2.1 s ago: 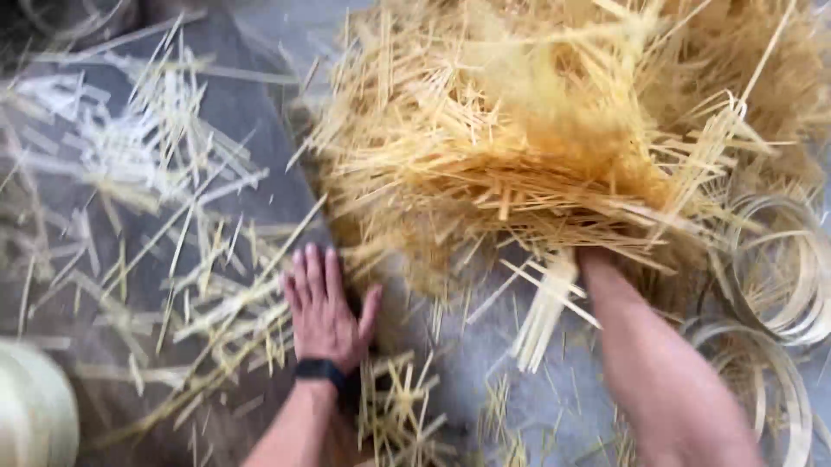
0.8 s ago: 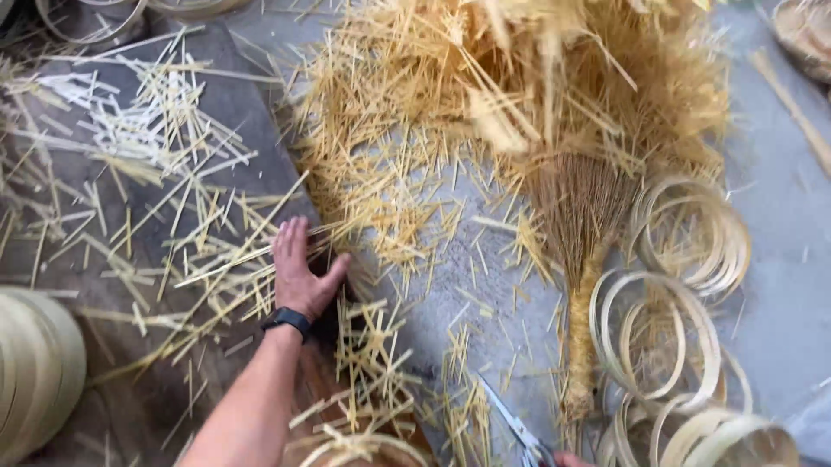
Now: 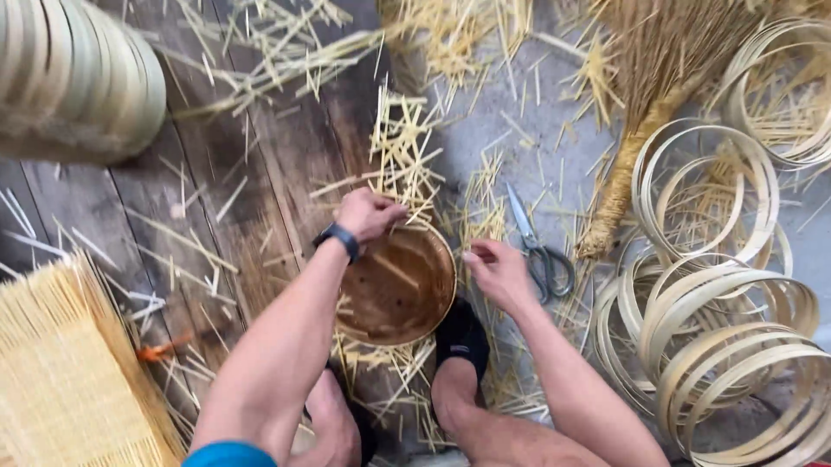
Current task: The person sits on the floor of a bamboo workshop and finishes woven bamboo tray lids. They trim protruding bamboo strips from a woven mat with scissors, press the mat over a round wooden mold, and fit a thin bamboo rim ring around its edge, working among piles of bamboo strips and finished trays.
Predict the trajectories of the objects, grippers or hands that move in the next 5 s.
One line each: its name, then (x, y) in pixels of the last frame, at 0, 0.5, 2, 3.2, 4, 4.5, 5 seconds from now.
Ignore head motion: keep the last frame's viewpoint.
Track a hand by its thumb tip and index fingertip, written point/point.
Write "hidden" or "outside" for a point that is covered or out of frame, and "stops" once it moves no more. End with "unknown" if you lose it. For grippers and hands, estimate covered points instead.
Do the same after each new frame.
round wooden mold: (393, 285) (394, 282) (383, 237) (358, 299) (476, 251) (546, 228) (446, 232)
round woven bamboo tray: (393, 285) (394, 282) (383, 237) (319, 286) (310, 228) outside outside
left hand: (402, 209)/(396, 210) (395, 204)/(387, 203) (369, 302)/(365, 286) (278, 238)/(290, 264) (269, 300)/(287, 277) outside (225, 173)/(229, 172)
right hand: (472, 258)/(479, 249) (451, 255)/(457, 253) (436, 270)/(441, 257) (381, 338)/(372, 284) (486, 270)/(521, 226) (588, 226)/(591, 197) unknown

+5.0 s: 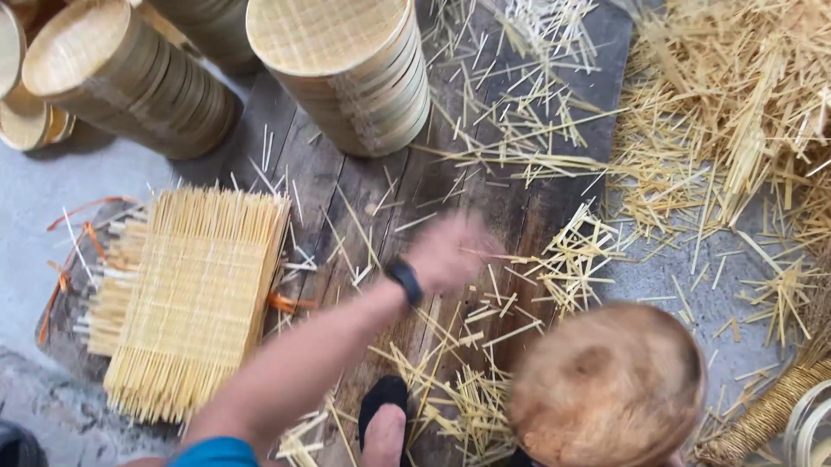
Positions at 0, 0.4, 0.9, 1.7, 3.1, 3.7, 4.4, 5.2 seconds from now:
round wooden mold: (581, 373) (502, 319) (511, 315) (511, 315) (511, 315) (511, 315) hidden hidden
stack of woven bamboo mats: (195, 301) (195, 301) (186, 288) (242, 270) (259, 286) stops
single woven bamboo mat: hidden hidden hidden hidden (278, 263) (273, 300) (519, 346) (527, 343)
left hand: (471, 229)/(467, 229) (419, 282)/(414, 270) (278, 288)/(226, 261) (290, 295)/(284, 265) (336, 327)/(311, 286) (288, 301)/(288, 281) (483, 383)/(472, 332) (495, 380)/(515, 327)

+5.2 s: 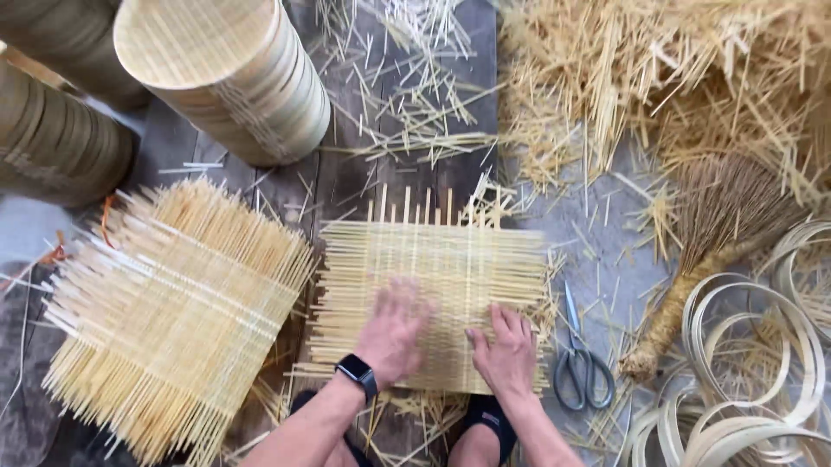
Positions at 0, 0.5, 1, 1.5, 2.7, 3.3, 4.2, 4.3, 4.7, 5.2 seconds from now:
single woven bamboo mat: (431, 301) (434, 296) (417, 295) (412, 298) (406, 322) stops
thin bamboo rim ring: hidden hidden (757, 319) (791, 332) (548, 253) (419, 326) (432, 421) (434, 412) (451, 367) (439, 340)
left hand: (412, 342)/(419, 290) (412, 358)/(435, 308) (409, 368)/(432, 305) (407, 365)/(433, 301) (408, 250)/(446, 252) (426, 306)/(439, 304) (425, 314)/(423, 402) (422, 316)/(421, 398) (354, 268)/(387, 294) (337, 241)/(332, 277)
right hand: (471, 328)/(494, 300) (680, 340)/(735, 341) (720, 352)/(731, 353) (733, 349)/(739, 341) (698, 258)/(676, 285) (444, 357)/(460, 326) (433, 425)/(434, 406) (443, 417)/(441, 406) (578, 308)/(556, 291) (573, 278)/(536, 294)

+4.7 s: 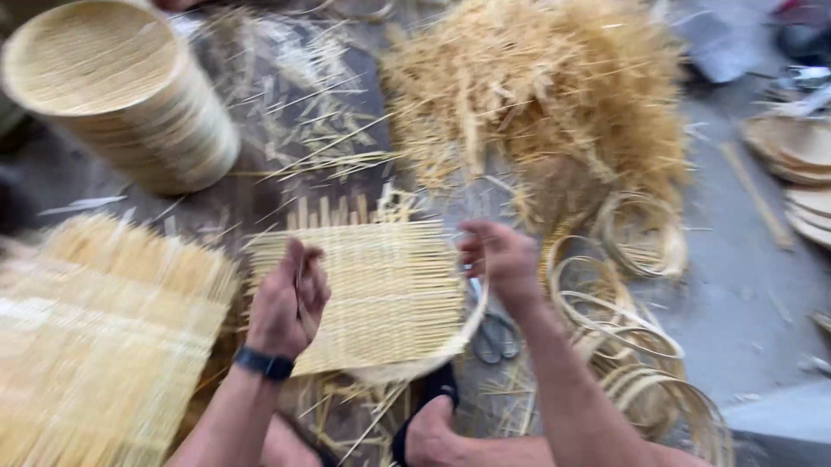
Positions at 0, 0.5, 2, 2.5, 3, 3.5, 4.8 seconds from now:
single woven bamboo mat: (361, 296) (361, 296) (361, 296) (361, 296) (396, 266) (405, 282) (375, 303)
thin bamboo rim ring: (396, 305) (382, 297) (371, 301) (367, 301) (389, 297) (392, 307) (366, 335)
left hand: (309, 246)/(337, 266) (289, 234)/(288, 262) (310, 306)/(302, 302) (308, 305)/(300, 305) (378, 250)/(379, 240) (380, 257)/(382, 254) (374, 260)/(357, 275)
right hand: (470, 235)/(456, 233) (465, 231)/(445, 250) (426, 291)/(430, 285) (425, 292)/(427, 284) (365, 362)/(371, 318) (368, 348)/(366, 334) (402, 269)/(403, 292)

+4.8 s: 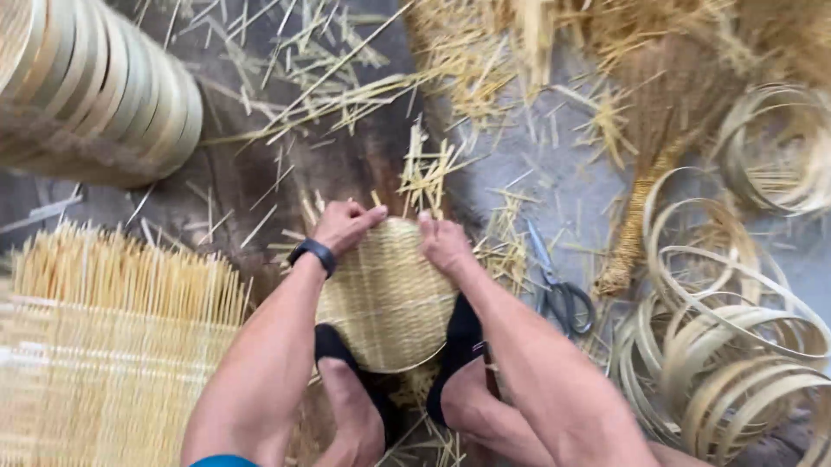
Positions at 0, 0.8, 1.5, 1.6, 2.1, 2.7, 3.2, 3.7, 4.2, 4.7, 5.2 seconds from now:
grey-handled scissors: (556, 288) (556, 288) (535, 276) (537, 280) (552, 270) (547, 270) (533, 288) (514, 301) (495, 290) (488, 250) (475, 249)
single woven bamboo mat: (386, 292) (395, 279) (394, 276) (396, 277) (392, 278) (397, 269) (408, 290) (407, 295) (407, 292) (401, 288) (389, 294)
thin bamboo rim ring: (387, 296) (395, 280) hidden hidden hidden hidden hidden hidden hidden hidden hidden
left hand: (383, 205)/(366, 221) (381, 228)/(351, 237) (413, 321)/(399, 258) (422, 326)/(414, 247) (415, 328)/(410, 260) (423, 304)/(366, 240) (397, 315)/(404, 248) (401, 319)/(414, 250) (420, 317)/(405, 249) (407, 320)/(409, 252) (434, 305)/(406, 248)
right hand: (423, 208)/(427, 231) (588, 160)/(580, 170) (538, 301)/(563, 273) (539, 305)/(561, 274) (515, 318)/(526, 308) (531, 279)/(554, 287) (512, 280)/(523, 261) (488, 311)/(499, 316) (501, 301)/(523, 288) (491, 260)/(517, 249) (480, 254)/(510, 242)

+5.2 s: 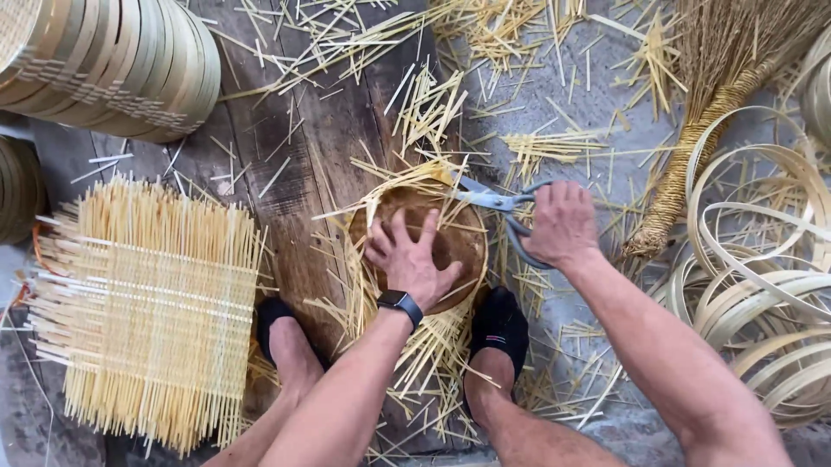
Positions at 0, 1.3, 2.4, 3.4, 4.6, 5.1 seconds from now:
grey-handled scissors: (506, 208) (515, 206) (494, 225) (503, 220) (496, 210) (497, 195)
left hand: (462, 266)/(433, 207) (441, 271)/(393, 215) (429, 288)/(405, 218) (447, 291)/(436, 241) (426, 304)/(450, 258) (417, 317)/(450, 274)
right hand: (514, 215)/(549, 201) (523, 227)/(557, 195) (499, 239)/(539, 206) (516, 220)/(531, 200) (527, 231)/(538, 202) (533, 218)/(546, 209)

